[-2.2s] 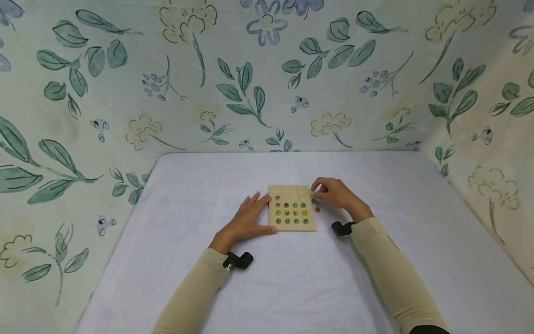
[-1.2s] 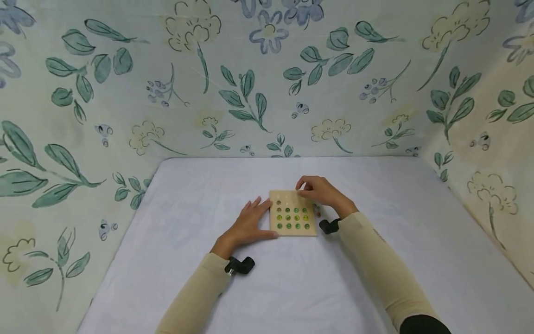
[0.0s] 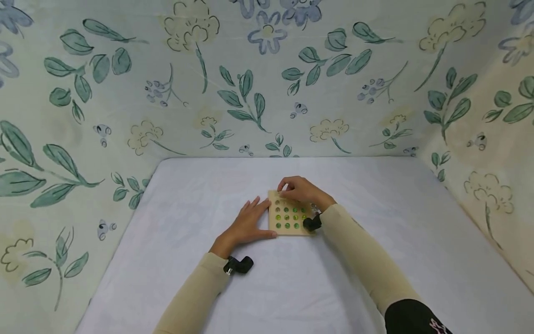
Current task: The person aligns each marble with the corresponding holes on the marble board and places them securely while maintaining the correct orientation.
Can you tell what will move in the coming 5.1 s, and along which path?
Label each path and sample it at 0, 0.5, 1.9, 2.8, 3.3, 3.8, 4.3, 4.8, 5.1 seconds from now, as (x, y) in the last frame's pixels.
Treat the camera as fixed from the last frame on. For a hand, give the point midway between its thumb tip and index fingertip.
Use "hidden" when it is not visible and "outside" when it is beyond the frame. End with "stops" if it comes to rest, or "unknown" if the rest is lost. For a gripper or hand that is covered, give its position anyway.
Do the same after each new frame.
right hand: (283, 193) (280, 194) (279, 194) (277, 188) (281, 187) (285, 187) (295, 191) (305, 193) (310, 194)

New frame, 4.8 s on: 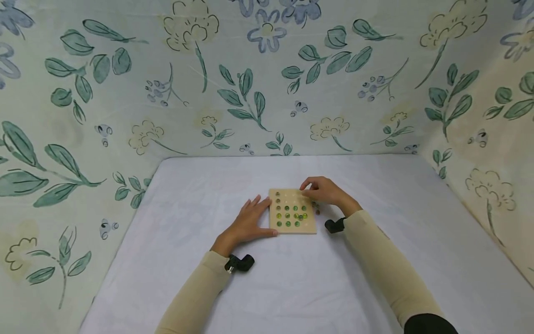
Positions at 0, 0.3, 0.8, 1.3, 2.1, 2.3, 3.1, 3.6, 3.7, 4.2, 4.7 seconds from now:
dark brown glass marble: (317, 207) (317, 207) (317, 207) (317, 207) (317, 207) (317, 207) (317, 206) (318, 201) (317, 200) (307, 196) (296, 194)
right hand: (306, 192) (311, 193) (319, 193) (324, 201) (323, 206) (323, 207) (323, 207) (323, 202) (322, 201) (312, 197) (300, 195)

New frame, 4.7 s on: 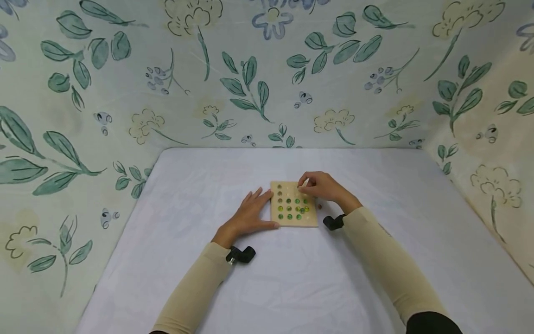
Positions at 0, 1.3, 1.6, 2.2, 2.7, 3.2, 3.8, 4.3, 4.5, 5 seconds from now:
dark brown glass marble: (299, 188) (288, 194) stops
right hand: (303, 188) (293, 194) (293, 194) (294, 194) (297, 194) (305, 201) (309, 213) (316, 210) (322, 206) (326, 205)

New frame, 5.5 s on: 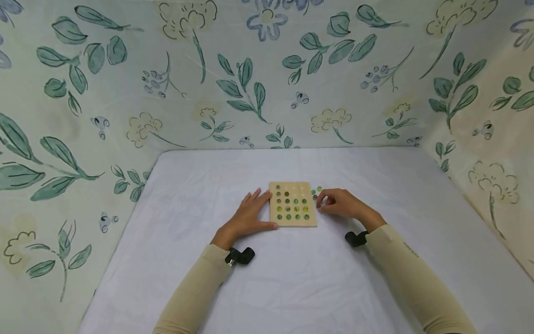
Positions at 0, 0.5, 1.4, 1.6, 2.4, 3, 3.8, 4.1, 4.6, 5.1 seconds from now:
red glass marble: (318, 205) (317, 206) (311, 196) (308, 195) (296, 194) stops
right hand: (323, 208) (323, 208) (316, 197) (312, 195) (300, 193) (300, 194) (301, 193) (303, 191) (310, 190) (316, 193)

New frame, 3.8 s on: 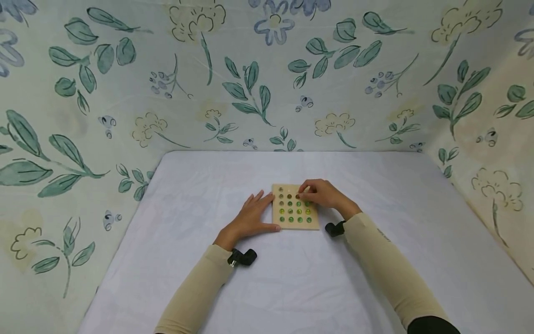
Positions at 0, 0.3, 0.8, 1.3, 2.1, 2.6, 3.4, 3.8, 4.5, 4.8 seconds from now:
right hand: (304, 196) (307, 194) (313, 193) (319, 196) (323, 199) (323, 201) (323, 201) (322, 201) (317, 197) (315, 196)

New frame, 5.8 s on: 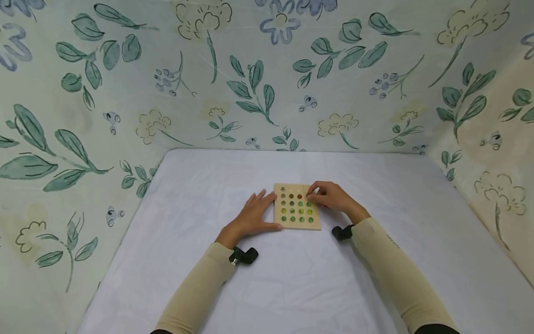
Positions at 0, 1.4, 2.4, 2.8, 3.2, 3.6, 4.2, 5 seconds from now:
yellow-green glass marble: hidden hidden (328, 194) (328, 194) (328, 194) (328, 196) (329, 193) (317, 187)
right hand: (313, 197) (321, 188) (330, 190) (333, 193) (334, 195) (334, 197) (333, 195) (321, 187)

